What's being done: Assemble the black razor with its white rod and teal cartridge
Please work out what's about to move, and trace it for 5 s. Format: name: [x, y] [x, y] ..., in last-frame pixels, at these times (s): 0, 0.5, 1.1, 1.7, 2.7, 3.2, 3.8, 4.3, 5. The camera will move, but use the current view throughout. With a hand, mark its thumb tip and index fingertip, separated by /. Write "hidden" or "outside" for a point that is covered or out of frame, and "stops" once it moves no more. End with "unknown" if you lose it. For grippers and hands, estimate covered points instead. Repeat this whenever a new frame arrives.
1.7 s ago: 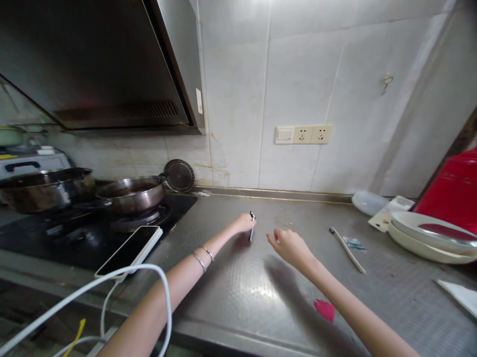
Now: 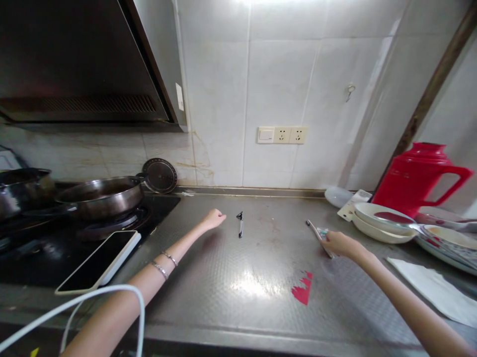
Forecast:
white toothbrush-like rod: [319, 238] [308, 229] [247, 225] [251, 230] stops
teal cartridge in clear case: [323, 233] [323, 233] [323, 233] [323, 233] [299, 227] [287, 224] [274, 228] [261, 223] [258, 223]
left hand: [226, 216]/[221, 225] [222, 221]/[217, 229] [231, 226]/[228, 234] [233, 222]/[228, 231] [230, 217]/[226, 226] [260, 237]/[258, 217] [273, 239]/[269, 224] [261, 231]/[257, 220] [256, 230]/[253, 223]
right hand: [321, 240]/[327, 247] [311, 238]/[315, 247] [249, 235]/[251, 238] [277, 227]/[274, 223] unknown

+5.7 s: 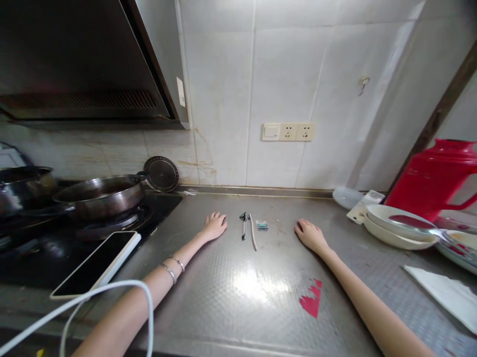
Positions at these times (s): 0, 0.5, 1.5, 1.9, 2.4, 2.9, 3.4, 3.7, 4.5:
black and silver razor handle: [244, 228] [244, 228] [244, 228] [249, 221] [246, 204] [238, 201] stops
black razor blade head: [242, 216] [242, 216] [242, 216] [244, 215] [239, 200] [240, 203] stops
left hand: [226, 222]/[226, 217] [226, 222]/[226, 217] [230, 219]/[230, 219] [248, 223]/[243, 224] [242, 206]/[240, 210] [237, 201]/[240, 211] [237, 200]/[236, 213] stops

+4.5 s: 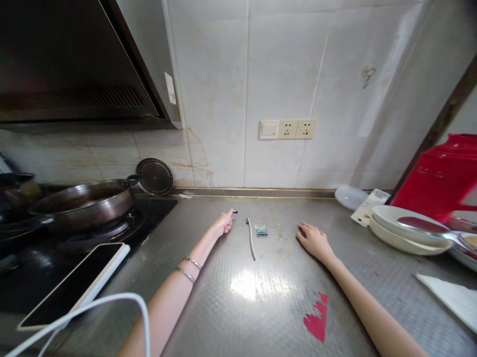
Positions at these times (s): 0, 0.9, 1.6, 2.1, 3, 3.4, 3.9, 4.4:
black and silver razor handle: [230, 216] [229, 213] [234, 200] [243, 197] [242, 197] [241, 197] [230, 191] [223, 183]
black razor blade head: [236, 210] [235, 206] [242, 190] [253, 189] [252, 187] [252, 187] [253, 189] [239, 213]
left hand: [234, 207]/[231, 220] [232, 205]/[230, 216] [239, 190]/[233, 204] [250, 190]/[238, 207] [249, 190]/[237, 207] [249, 191]/[237, 207] [238, 178]/[233, 198] [227, 171]/[228, 189]
right hand: [299, 233]/[298, 227] [299, 233]/[298, 228] [259, 196]/[254, 189] [258, 203]/[249, 180] [256, 200]/[252, 180] [257, 199]/[254, 179] [255, 201]/[252, 183] [242, 222]/[234, 207]

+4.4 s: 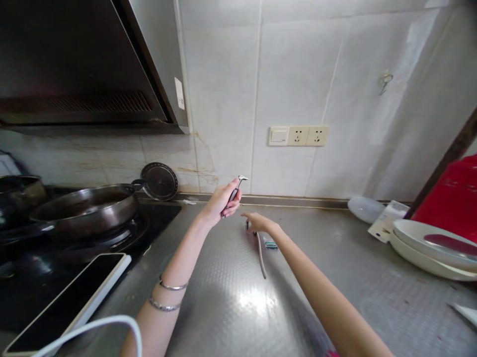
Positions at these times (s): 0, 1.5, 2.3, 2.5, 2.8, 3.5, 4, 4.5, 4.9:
black and silver razor handle: [234, 193] [254, 211] [260, 216] stops
white toothbrush-like rod: [260, 254] [262, 255] [263, 253] [272, 235] [289, 197] [296, 205] [295, 209] [297, 209] [301, 207]
left hand: [239, 180]/[239, 200] [263, 208]/[253, 204] [271, 215]/[260, 210] [273, 217]/[261, 211] [266, 219]/[257, 212] [268, 217]/[268, 219] stops
right hand: [250, 233]/[241, 216] [259, 247]/[264, 249] [262, 247]/[263, 248] [269, 231]/[271, 240] [298, 203]/[292, 204] [308, 211]/[292, 204] [308, 212]/[291, 205] [309, 214]/[293, 208] [310, 213]/[295, 206]

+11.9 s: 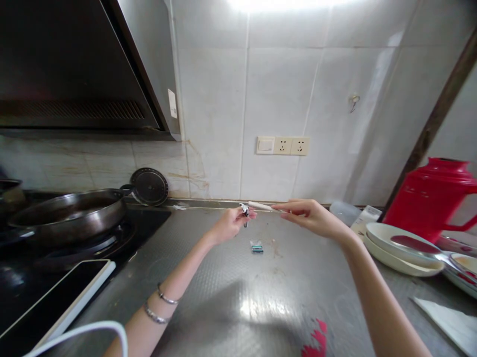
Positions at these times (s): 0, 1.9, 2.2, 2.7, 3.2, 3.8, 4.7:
left hand: [252, 219]/[257, 214] [251, 210]/[247, 220] [250, 210]/[246, 220] [252, 210]/[246, 222] [251, 210]/[245, 222] [251, 209]/[244, 221] [257, 218]/[246, 228]
right hand: [283, 215]/[271, 208] [274, 210]/[273, 214] [276, 209]/[275, 215] [274, 211]/[274, 217] [278, 211]/[280, 219] [281, 209]/[283, 218] [280, 213]/[279, 220]

